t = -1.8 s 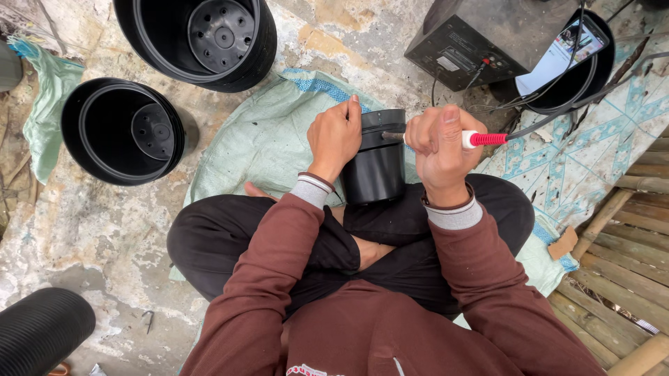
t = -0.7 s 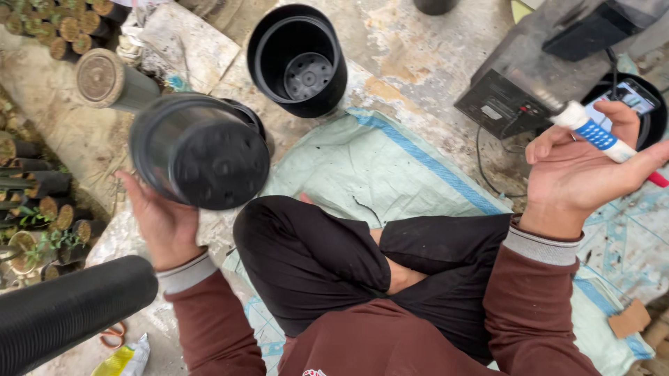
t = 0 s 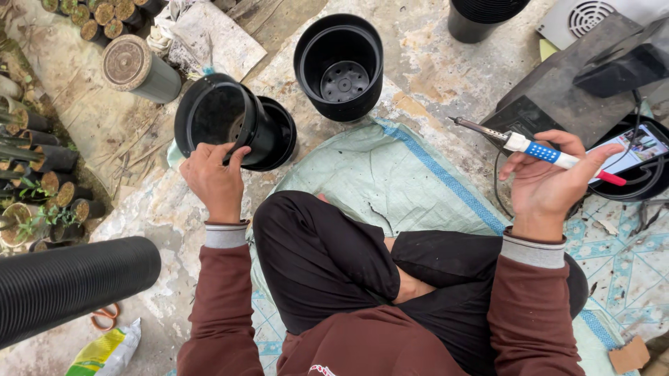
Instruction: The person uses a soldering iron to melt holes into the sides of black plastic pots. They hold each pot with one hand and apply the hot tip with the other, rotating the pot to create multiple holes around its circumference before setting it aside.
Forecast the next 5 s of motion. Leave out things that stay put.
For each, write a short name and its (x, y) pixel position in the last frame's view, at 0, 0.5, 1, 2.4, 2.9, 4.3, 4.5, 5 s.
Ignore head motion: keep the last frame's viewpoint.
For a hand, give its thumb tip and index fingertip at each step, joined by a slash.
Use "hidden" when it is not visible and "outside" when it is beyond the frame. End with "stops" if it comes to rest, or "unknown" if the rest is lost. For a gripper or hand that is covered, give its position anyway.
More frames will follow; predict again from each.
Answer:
white, blue and red soldering iron: (539, 151) (545, 150) (539, 150) (565, 153) (545, 147) (545, 171) (540, 170) (520, 173)
dusty black pot with side holes: (216, 117) (189, 100) (336, 47) (406, 103) (416, 144) (445, 152) stops
black plastic pot: (339, 66) (339, 66) (339, 66) (452, 135) (435, 175) (441, 181) stops
left hand: (248, 147)/(233, 148) (247, 132)/(226, 147) (346, 97)/(335, 91) (395, 145)/(386, 133) (411, 189)/(404, 156) (434, 179)/(436, 145) (435, 179)/(437, 145) (434, 180)/(442, 144)
right hand: (620, 156)/(544, 150) (618, 155)/(546, 153) (613, 154)/(539, 147) (586, 185)/(568, 144) (608, 174)/(553, 129) (525, 159)/(522, 157) (517, 158)/(518, 160) (495, 158)/(499, 164)

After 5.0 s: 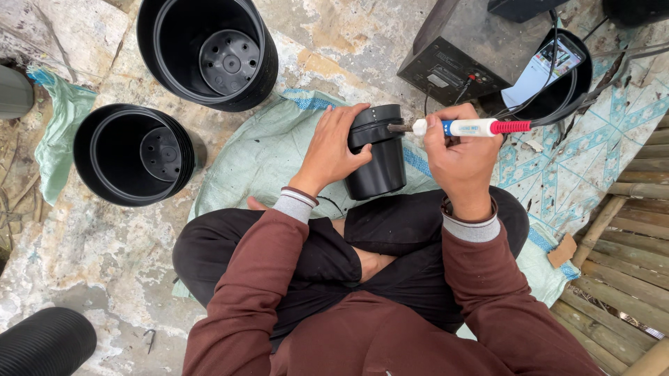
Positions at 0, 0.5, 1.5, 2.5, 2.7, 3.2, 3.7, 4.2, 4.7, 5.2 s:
white, blue and red soldering iron: (458, 127) (447, 128) (433, 130) (426, 130) (425, 130) (475, 81) (448, 96) (474, 96) (477, 129) (464, 136)
dusty black pot with side holes: (374, 114) (375, 113) (375, 112) (374, 114) (374, 112) (372, 120) (378, 131) (381, 134) (370, 132) (373, 131)
black plastic pot: (375, 158) (375, 157) (375, 156) (375, 157) (375, 155) (376, 176) (374, 181) (381, 178) (374, 174) (376, 174)
left hand: (368, 148)/(366, 104) (370, 147)/(367, 105) (368, 146)/(366, 104) (369, 148)/(365, 106) (369, 147)/(364, 101) (342, 166)/(344, 114) (359, 189)/(339, 90) (377, 178)/(370, 132) (376, 165)/(364, 128) (378, 164)/(367, 127)
right hand: (429, 116)/(434, 121) (421, 117)/(425, 124) (405, 124)/(412, 125) (396, 124)/(403, 127) (399, 127)/(405, 126) (486, 79)/(463, 73) (454, 90)/(436, 91) (466, 84)/(456, 80) (445, 120)/(449, 125) (434, 127)/(438, 133)

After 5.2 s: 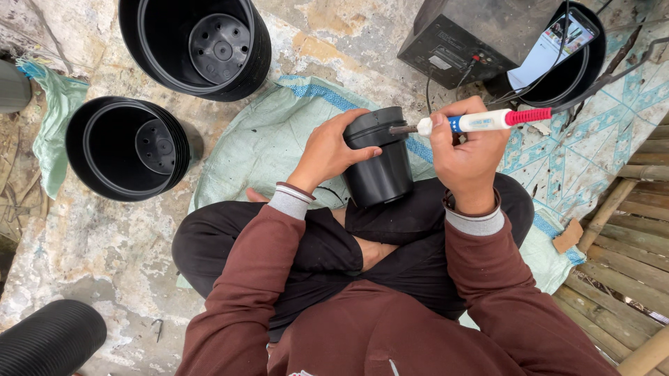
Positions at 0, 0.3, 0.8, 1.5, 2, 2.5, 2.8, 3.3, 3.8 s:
white, blue and red soldering iron: (468, 122) (461, 125) (454, 124) (454, 124) (445, 121) (440, 122) (434, 124) (428, 123) (481, 76)
right hand: (436, 113)/(440, 120) (429, 115)/(433, 120) (426, 115)/(430, 122) (426, 116)/(430, 122) (417, 114)/(421, 121) (413, 115)/(419, 124) (408, 118)/(415, 125) (402, 118)/(411, 125) (487, 70)/(471, 69)

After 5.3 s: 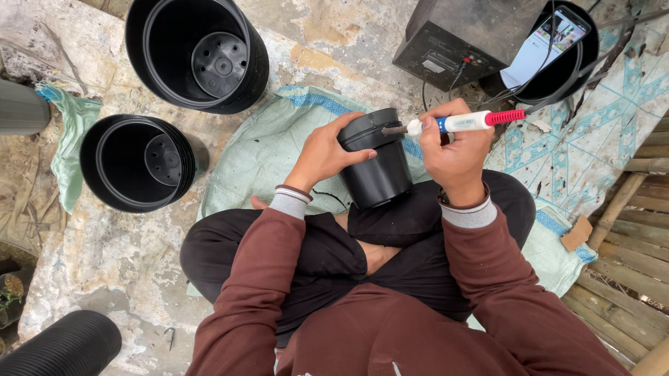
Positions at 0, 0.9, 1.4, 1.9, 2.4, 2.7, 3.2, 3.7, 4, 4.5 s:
white, blue and red soldering iron: (454, 123) (448, 123) (435, 123) (427, 126) (424, 126) (424, 126) (576, 100) (505, 74) (491, 73) (494, 73)
dusty black pot with side holes: (368, 120) (368, 119) (367, 120) (366, 122) (366, 122) (367, 123) (252, 89) (37, 177) (61, 164) (68, 44)
black plastic pot: (375, 163) (374, 162) (372, 164) (373, 165) (374, 165) (375, 166) (287, 159) (41, 197) (68, 189) (68, 189)
left hand: (374, 156)/(363, 116) (376, 154)/(364, 115) (374, 155)/(362, 116) (371, 157)/(360, 116) (372, 158)/(361, 118) (373, 158)/(362, 117) (247, 165)/(220, 122) (112, 188)/(83, 180) (142, 179)/(125, 184) (154, 120)/(149, 125)
right hand: (428, 118)/(428, 121) (425, 117)/(425, 122) (412, 118)/(414, 123) (401, 121)/(407, 126) (399, 122)/(405, 128) (399, 123)/(405, 127) (612, 95)/(582, 100) (530, 64)/(512, 79) (508, 61)/(495, 77) (501, 57)/(486, 69)

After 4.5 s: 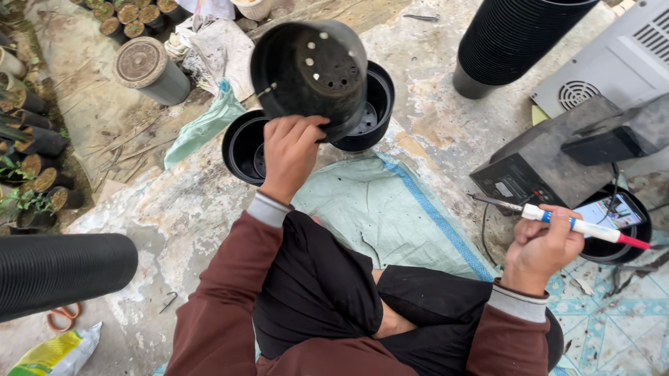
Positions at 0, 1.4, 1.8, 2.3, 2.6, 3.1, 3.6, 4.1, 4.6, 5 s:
white, blue and red soldering iron: (556, 218) (551, 218) (546, 216) (542, 215) (540, 214) (544, 221) (498, 210) (493, 203) (532, 228) (527, 240)
dusty black pot with side holes: (310, 81) (354, 90) (354, 88) (343, 83) (340, 81) (430, 184) (448, 228) (445, 219) (439, 212) (441, 215)
black plastic pot: (371, 108) (371, 108) (371, 108) (369, 121) (366, 123) (466, 215) (442, 274) (438, 259) (429, 243) (429, 243)
left hand: (317, 138)/(317, 138) (360, 136)/(352, 130) (360, 134)/(350, 130) (356, 128)/(350, 123) (355, 128)/(348, 127) (423, 217)/(413, 195) (420, 268)/(423, 237) (429, 209)/(419, 216) (430, 194)/(420, 210) (426, 197)/(418, 213)
right hand: (565, 210)/(550, 213) (555, 207)/(542, 212) (550, 207)/(538, 211) (547, 206)/(535, 211) (547, 205)/(532, 209) (561, 230)/(563, 205) (499, 208)/(488, 192) (486, 197)/(484, 187) (518, 212)/(515, 212) (509, 224)/(504, 229)

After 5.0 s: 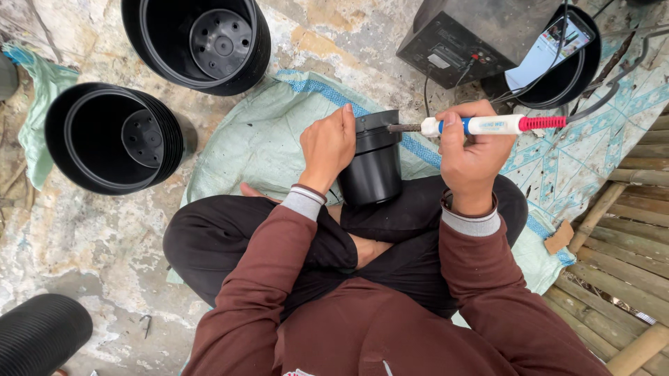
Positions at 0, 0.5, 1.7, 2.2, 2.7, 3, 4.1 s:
white, blue and red soldering iron: (476, 125) (465, 130) (459, 131) (455, 131) (438, 133) (435, 129) (492, 95)
left hand: (349, 107)/(348, 128) (361, 102)/(361, 124) (359, 99)/(361, 112) (361, 100)/(360, 112) (361, 101)/(358, 115) (360, 101)/(356, 116) (344, 95)/(338, 123)
right hand: (451, 114)/(446, 120) (443, 118)/(439, 122) (436, 120)/(434, 124) (432, 121)/(432, 126) (412, 122)/(416, 130) (412, 120)/(414, 128) (481, 86)/(470, 79)

